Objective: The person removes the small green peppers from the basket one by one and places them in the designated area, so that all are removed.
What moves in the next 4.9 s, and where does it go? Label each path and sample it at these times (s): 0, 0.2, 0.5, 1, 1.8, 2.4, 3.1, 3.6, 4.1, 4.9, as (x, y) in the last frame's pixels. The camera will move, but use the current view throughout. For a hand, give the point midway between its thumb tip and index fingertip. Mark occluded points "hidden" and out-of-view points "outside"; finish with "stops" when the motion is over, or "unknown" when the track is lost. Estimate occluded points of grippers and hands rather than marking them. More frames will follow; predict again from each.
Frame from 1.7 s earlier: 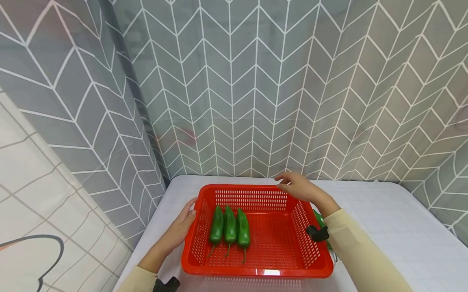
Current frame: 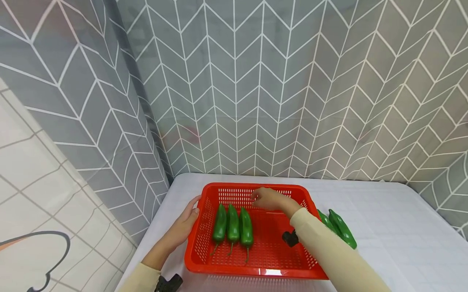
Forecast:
green pepper: (246, 228) (246, 228) (246, 228) (247, 228) (247, 229) (252, 225) (258, 216) (263, 214) (271, 209) (286, 203)
right hand: (250, 205) (249, 211) (246, 215) (245, 217) (242, 219) (246, 215) (253, 204) (258, 202) (265, 198) (282, 190)

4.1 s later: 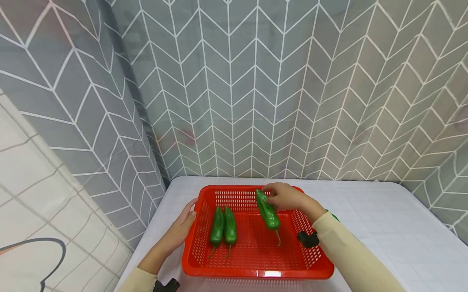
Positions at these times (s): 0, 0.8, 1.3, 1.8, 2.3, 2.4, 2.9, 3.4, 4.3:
green pepper: (268, 210) (282, 203) (295, 201) (305, 202) (313, 203) (315, 203) (323, 204) (331, 206) (345, 217)
right hand: (262, 199) (278, 191) (291, 190) (303, 190) (312, 191) (313, 191) (321, 191) (330, 195) (344, 206)

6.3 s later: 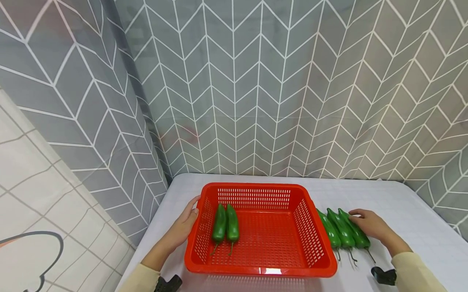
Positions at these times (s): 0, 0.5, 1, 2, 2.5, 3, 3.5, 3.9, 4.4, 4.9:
right hand: (353, 218) (355, 206) (343, 201) (325, 190) (316, 185) (307, 181) (299, 180) (292, 181) (284, 182) (274, 186)

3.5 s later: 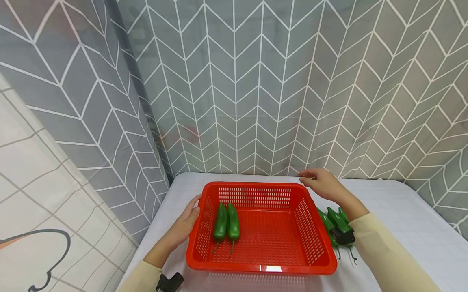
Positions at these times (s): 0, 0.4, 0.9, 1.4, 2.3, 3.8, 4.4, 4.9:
right hand: (299, 179) (292, 180) (285, 182) (275, 185) (259, 191) (238, 205) (236, 216) (235, 218)

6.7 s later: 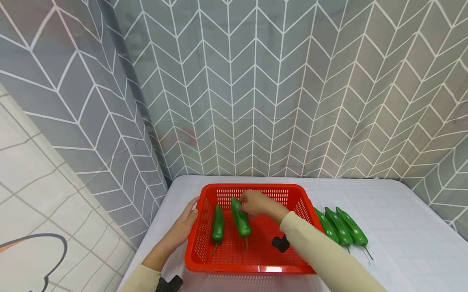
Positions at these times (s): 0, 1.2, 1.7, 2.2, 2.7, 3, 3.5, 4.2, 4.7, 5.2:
green pepper: (241, 217) (260, 204) (265, 201) (274, 197) (282, 197) (286, 196) (296, 192) (315, 193) (320, 196) (329, 200)
right hand: (238, 210) (258, 195) (264, 191) (273, 188) (281, 189) (286, 186) (295, 183) (314, 184) (321, 187) (330, 191)

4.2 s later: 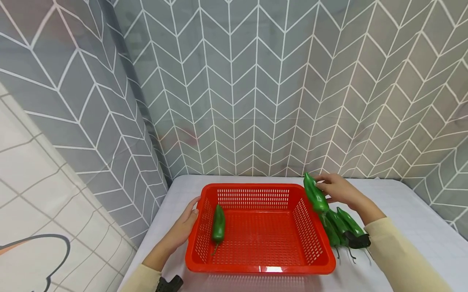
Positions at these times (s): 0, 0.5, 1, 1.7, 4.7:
green pepper: (316, 194) (322, 197) (330, 201) (343, 206) hidden
right hand: (315, 185) (322, 187) (331, 191) (344, 196) unknown

